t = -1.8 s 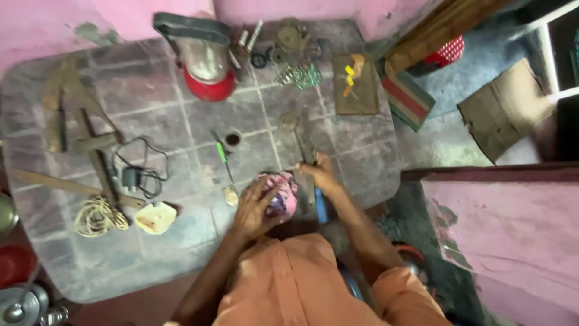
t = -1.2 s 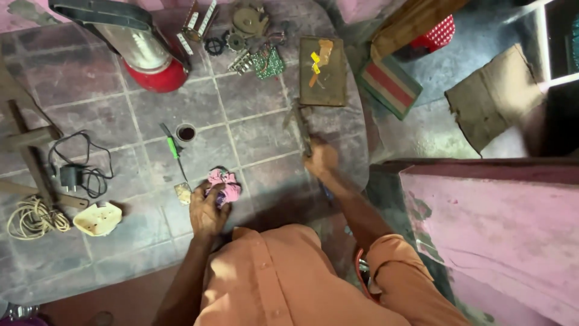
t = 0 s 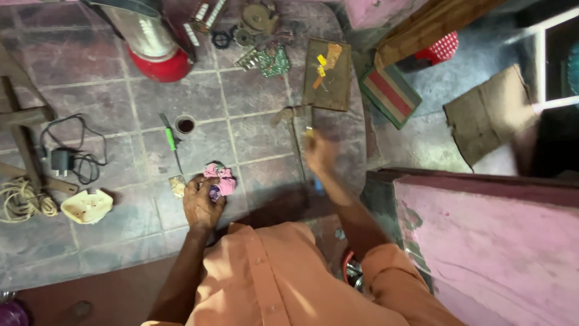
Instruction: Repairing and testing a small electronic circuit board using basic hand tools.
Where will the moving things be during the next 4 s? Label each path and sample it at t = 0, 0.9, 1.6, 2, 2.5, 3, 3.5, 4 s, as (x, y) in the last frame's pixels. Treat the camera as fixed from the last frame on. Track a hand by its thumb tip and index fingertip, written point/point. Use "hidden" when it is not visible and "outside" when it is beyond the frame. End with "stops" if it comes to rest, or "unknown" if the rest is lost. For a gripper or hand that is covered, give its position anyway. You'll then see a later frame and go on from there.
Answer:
pink patterned cloth: (220, 181) (222, 180) (222, 181) (233, 167) (157, 240) (143, 215) (172, 192) (172, 195)
blue and yellow screwdriver: (315, 170) (276, 144) stops
long metal rod: (309, 122) (314, 132) (293, 150) stops
green-handled small tool: (170, 138) (170, 138) (170, 138) (170, 138) (157, 146) (242, 133) (283, 142) (278, 143)
short bent black strip: (178, 162) (178, 162) (178, 162) (178, 162) (181, 162) (185, 161) (226, 164) (150, 222)
left hand: (221, 198)/(216, 181) (222, 198)/(217, 180) (220, 200)/(213, 185) (233, 190)/(219, 174) (154, 258)/(134, 251) (138, 234)/(120, 223) (177, 213)/(158, 195) (173, 218)/(157, 196)
right hand: (304, 135)/(308, 135) (315, 140)/(322, 137) (299, 143)/(306, 136) (231, 180)/(223, 160) (144, 163)/(146, 148) (235, 141)/(233, 135) (277, 144)/(284, 141) (279, 148)/(286, 134)

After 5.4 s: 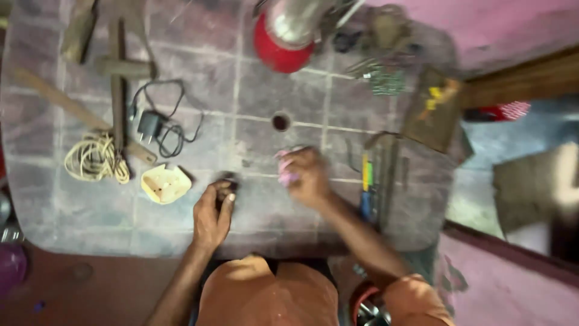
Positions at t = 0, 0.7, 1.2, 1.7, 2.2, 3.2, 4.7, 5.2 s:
pink patterned cloth: (289, 167) (234, 165) (311, 148) (329, 201) (329, 201) (322, 198) (366, 244) (423, 180)
small beige stone-like piece: (217, 182) (217, 182) (217, 182) (217, 182) (349, 116) hidden hidden hidden
left hand: (228, 192)/(225, 183) (231, 237)/(235, 221) (208, 204)/(213, 201) (214, 229)/(212, 226) (226, 227)/(221, 224) (229, 231)/(224, 228) (218, 228)/(215, 227) (219, 233)/(215, 229)
right hand: (283, 170)/(280, 171) (242, 199)/(220, 187) (314, 174)/(310, 160) (293, 193)/(310, 183) (346, 130)/(354, 127) (326, 223)/(321, 202) (378, 258)/(366, 251) (420, 186)/(422, 180)

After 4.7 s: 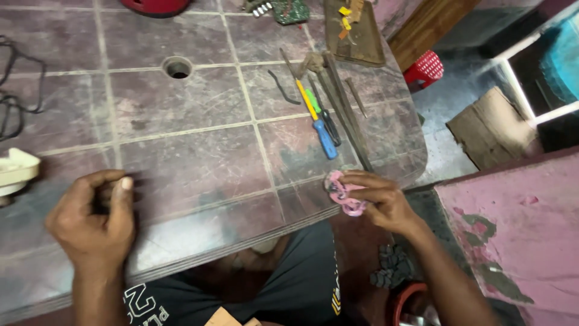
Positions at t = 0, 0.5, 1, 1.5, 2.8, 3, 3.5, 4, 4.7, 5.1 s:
pink patterned cloth: (346, 192) (388, 99) (372, 97) stops
black charger with cable: (11, 95) (11, 95) (11, 95) (11, 95) outside (123, 70) (165, 70) (208, 102) (146, 119) (112, 108)
left hand: (121, 180)/(117, 179) (118, 177)/(111, 174) (117, 176)/(109, 170) (121, 162)/(112, 164) outside (116, 74)/(83, 6) (157, 63)/(156, 46) (200, 94)/(202, 71) (127, 80)/(143, 68) (214, 148)/(225, 83)
right hand: (364, 203)/(347, 196) (387, 109)/(387, 102) (275, 82)/(277, 73) (230, 60)/(229, 45) (234, 74)/(236, 56) (224, 102)/(247, 41) (217, 82)/(211, 69) (217, 103)/(221, 63) (211, 151)/(195, 112) (222, 121)/(228, 111)

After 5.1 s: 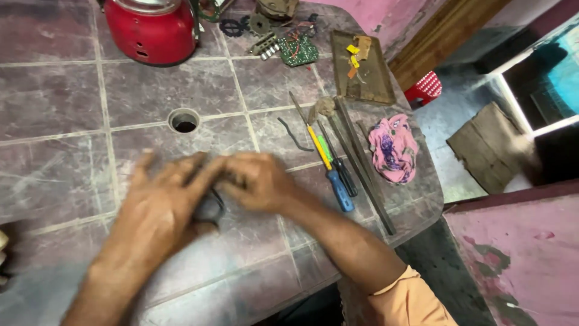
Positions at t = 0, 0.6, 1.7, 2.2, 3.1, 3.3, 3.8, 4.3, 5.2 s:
black charger with cable: (95, 192) (15, 185) stops
green and orange circuit board with wires: (299, 50) (283, 53) (222, 144) (231, 156) (227, 155) (236, 151) (239, 161) (241, 142) (212, 154)
left hand: (216, 237)/(227, 162) (208, 186)/(200, 148) (209, 188)/(207, 144) (162, 178)/(167, 159) (209, 183)/(183, 157) (181, 175)/(180, 157) (155, 168)/(163, 161) (170, 178)/(174, 153) (173, 165)/(207, 160)
right hand: (223, 192)/(229, 182) (274, 71)/(290, 35) (246, 138)/(234, 138) (254, 142)/(241, 127) (244, 163)/(244, 138) (255, 157)/(251, 124) (256, 166)/(230, 130) (270, 147)/(246, 132) (234, 178)/(232, 165)

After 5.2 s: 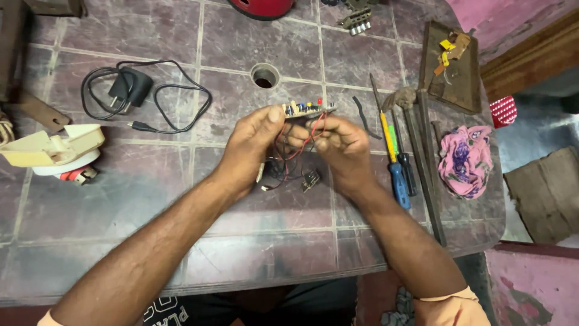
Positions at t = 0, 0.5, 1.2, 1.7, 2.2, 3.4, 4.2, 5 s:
green and orange circuit board with wires: (308, 110) (301, 111) (287, 102) (282, 102) (287, 107) (328, 117) (306, 160) (314, 158)
small orange circuit board: (310, 179) hidden hidden hidden hidden hidden (292, 148) (312, 130)
left hand: (276, 109)/(299, 116) (265, 99)/(294, 111) (278, 113)/(273, 77) (267, 106)/(270, 77) (264, 100)/(274, 92) (297, 187)/(302, 101) (288, 125)/(299, 111) (272, 126)/(271, 113)
right hand: (318, 140)/(317, 128) (324, 147)/(320, 131) (335, 147)/(335, 138) (334, 145)/(330, 125) (319, 141)/(319, 130) (339, 115)/(346, 95) (289, 164)/(299, 136) (335, 128)/(334, 107)

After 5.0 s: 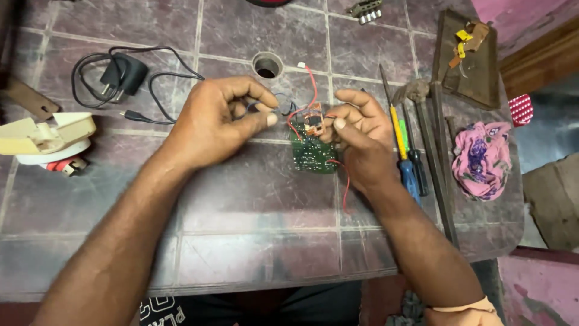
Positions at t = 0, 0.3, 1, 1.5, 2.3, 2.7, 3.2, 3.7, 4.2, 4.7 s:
green and orange circuit board with wires: (315, 152) (311, 155) (305, 161) (299, 162) (306, 156) (303, 149) (300, 154) (296, 138) (316, 111) (316, 120)
small orange circuit board: (313, 122) (307, 130) (312, 128) hidden hidden hidden hidden (369, 97) (458, 78) (320, 162)
left hand: (270, 118)/(269, 104) (273, 106)/(270, 95) (307, 139)/(297, 126) (304, 142)/(304, 129) (304, 138)/(301, 122) (298, 142)/(286, 124) (290, 126)/(289, 124) (265, 105)/(259, 109) (242, 91)/(229, 80) (243, 146)/(239, 128)
right hand: (338, 120)/(336, 97) (326, 128)/(316, 116) (329, 133)/(317, 122) (311, 144)/(309, 134) (323, 136)/(321, 129) (325, 135)/(328, 128) (312, 139)/(304, 136) (350, 118)/(346, 108) (435, 90)/(453, 61) (321, 173)/(311, 146)

